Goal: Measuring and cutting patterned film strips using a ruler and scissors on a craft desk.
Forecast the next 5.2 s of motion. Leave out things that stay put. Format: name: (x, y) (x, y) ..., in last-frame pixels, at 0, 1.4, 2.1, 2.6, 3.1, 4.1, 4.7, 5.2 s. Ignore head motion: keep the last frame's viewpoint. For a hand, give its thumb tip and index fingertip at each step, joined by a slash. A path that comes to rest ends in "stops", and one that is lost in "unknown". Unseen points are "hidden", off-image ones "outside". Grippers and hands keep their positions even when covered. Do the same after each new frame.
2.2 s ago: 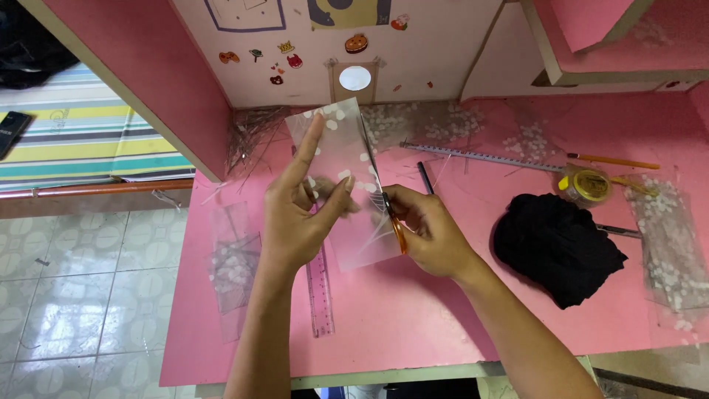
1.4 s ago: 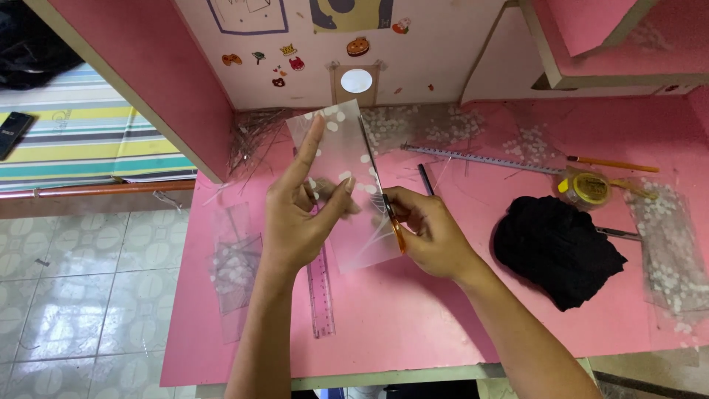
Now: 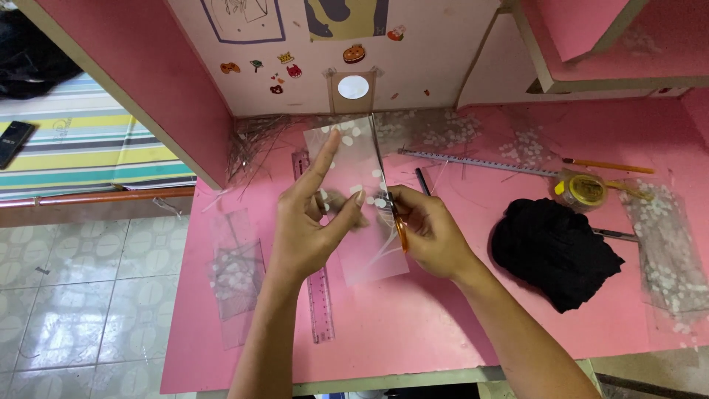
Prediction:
orange-handled scissors: (390, 201) (391, 199) (391, 199) (391, 198) (403, 179) (454, 158) (449, 165) (446, 167)
left hand: (358, 200)/(335, 139) (371, 199)/(345, 133) (375, 198)/(348, 130) (373, 198)/(345, 128) (359, 198)/(326, 127) (370, 212)/(263, 123) (329, 176)/(274, 117) (310, 177)/(271, 123)
right hand: (380, 221)/(363, 198) (383, 217)/(369, 198) (388, 218)/(368, 199) (393, 217)/(374, 200) (390, 197)/(383, 190) (441, 176)/(463, 151) (454, 182)/(465, 148) (449, 182)/(457, 152)

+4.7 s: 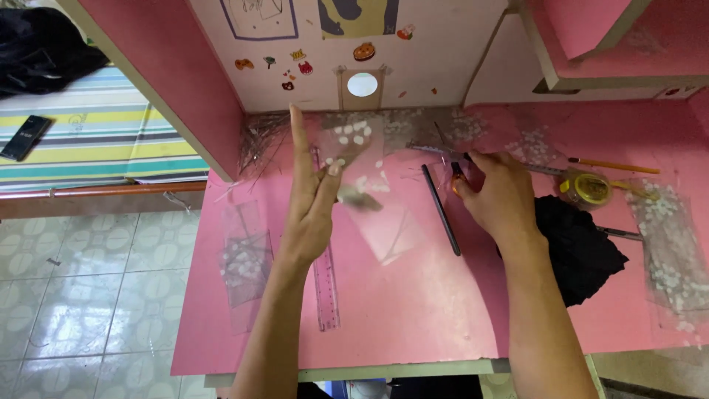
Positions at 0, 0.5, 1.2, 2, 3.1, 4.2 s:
clear film strip with white flower pattern: (366, 191) (359, 190) (350, 184) (341, 230) (358, 260) (359, 251)
transparent pink ruler: (322, 239) (322, 239) (322, 239) (464, 299) (404, 299) (431, 283)
left hand: (339, 167)/(288, 109) (321, 168)/(285, 115) (328, 171)/(290, 121) (331, 200)/(320, 177) (347, 261)/(353, 240) (358, 252)/(362, 220)
right hand: (460, 179)/(471, 146) (455, 179)/(462, 150) (438, 179)/(443, 172) (590, 326)/(586, 311) (375, 326)/(362, 306) (398, 296)/(392, 284)

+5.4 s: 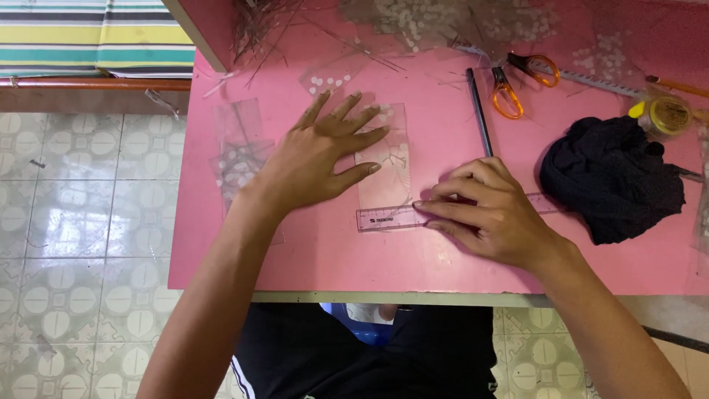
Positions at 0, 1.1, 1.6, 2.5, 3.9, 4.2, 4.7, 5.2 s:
clear film strip with white flower pattern: (383, 166) (383, 166) (383, 166) (390, 202) (383, 253) stops
transparent pink ruler: (463, 211) (466, 210) (469, 211) (474, 205) (459, 197) stops
left hand: (382, 166)/(391, 131) (383, 167)/(389, 133) (382, 168)/(387, 131) (407, 304)/(397, 261) (404, 283)/(397, 235) stops
right hand: (424, 222)/(420, 211) (427, 222)/(428, 207) (426, 224)/(427, 208) (429, 217)/(424, 197) (418, 208)/(417, 187) stops

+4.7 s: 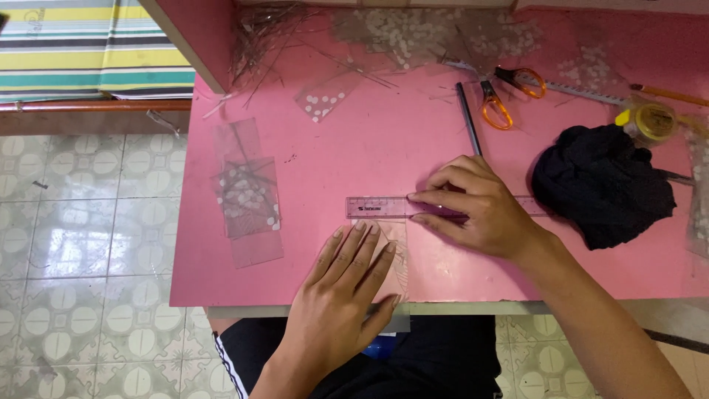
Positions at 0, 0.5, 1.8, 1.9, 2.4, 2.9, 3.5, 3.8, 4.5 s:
left hand: (400, 293)/(394, 245) (402, 292)/(395, 245) (401, 295)/(394, 247) (401, 295)/(393, 246) (400, 294)/(394, 246) (402, 293)/(394, 246) (402, 294)/(390, 249) (393, 276)/(386, 234) (388, 261)/(374, 215)

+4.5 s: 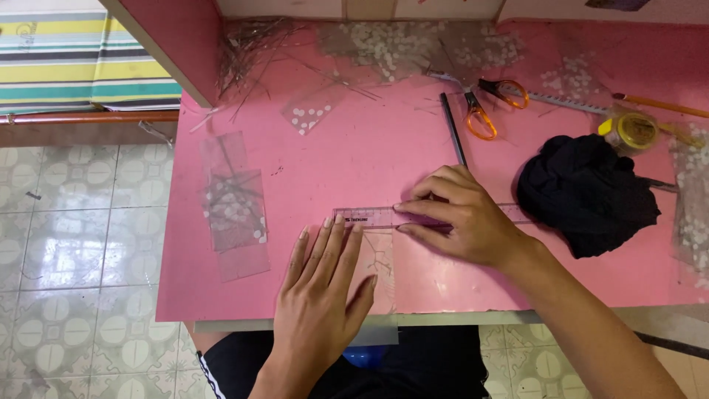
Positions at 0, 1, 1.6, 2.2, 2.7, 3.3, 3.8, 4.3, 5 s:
transparent pink ruler: (441, 215) (444, 230) (451, 241) (450, 243) (446, 246) (448, 253) (449, 261) (450, 266) (450, 270)
left hand: (374, 273)/(359, 227) (358, 239)/(372, 208) (382, 264)/(370, 209) (388, 273)/(370, 209) (363, 277)/(351, 210) (363, 276)/(353, 210) (362, 275)/(352, 212) (367, 286)/(353, 213) (368, 291)/(353, 212)
right hand: (399, 226)/(397, 210) (399, 242)/(397, 222) (399, 251)/(397, 231) (400, 254)/(397, 233) (401, 257)/(397, 235) (402, 267)/(399, 245) (404, 274)/(400, 251) (404, 278)/(400, 256) (404, 284)/(402, 261)

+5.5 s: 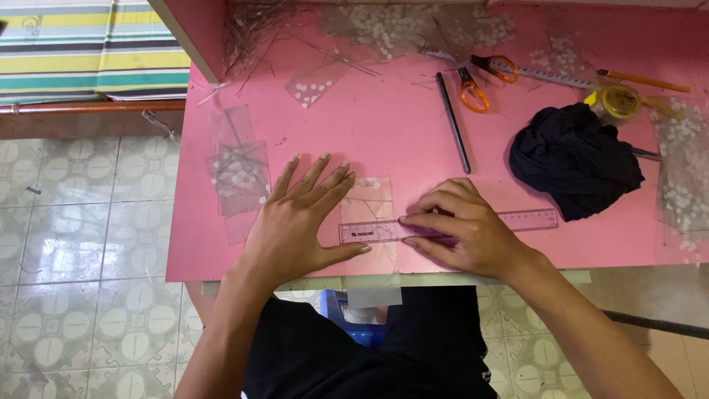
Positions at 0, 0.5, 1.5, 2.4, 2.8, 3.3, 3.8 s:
clear film strip with white flower pattern: (370, 241) (370, 241) (370, 241) (367, 214) (365, 223) stops
transparent pink ruler: (448, 226) (447, 225) (444, 210) (447, 196) (445, 189) (445, 181) (435, 178)
left hand: (370, 249)/(355, 175) (370, 249)/(356, 174) (370, 250)/(355, 176) (363, 218)/(348, 151) (361, 228)/(351, 158) (353, 216)/(335, 159) (355, 231)/(351, 194)
right hand: (404, 240)/(403, 221) (403, 240)/(402, 220) (402, 224)/(397, 201) (451, 207)/(444, 187) (450, 197)/(442, 181) (450, 188)/(444, 174) (405, 193)/(395, 170)

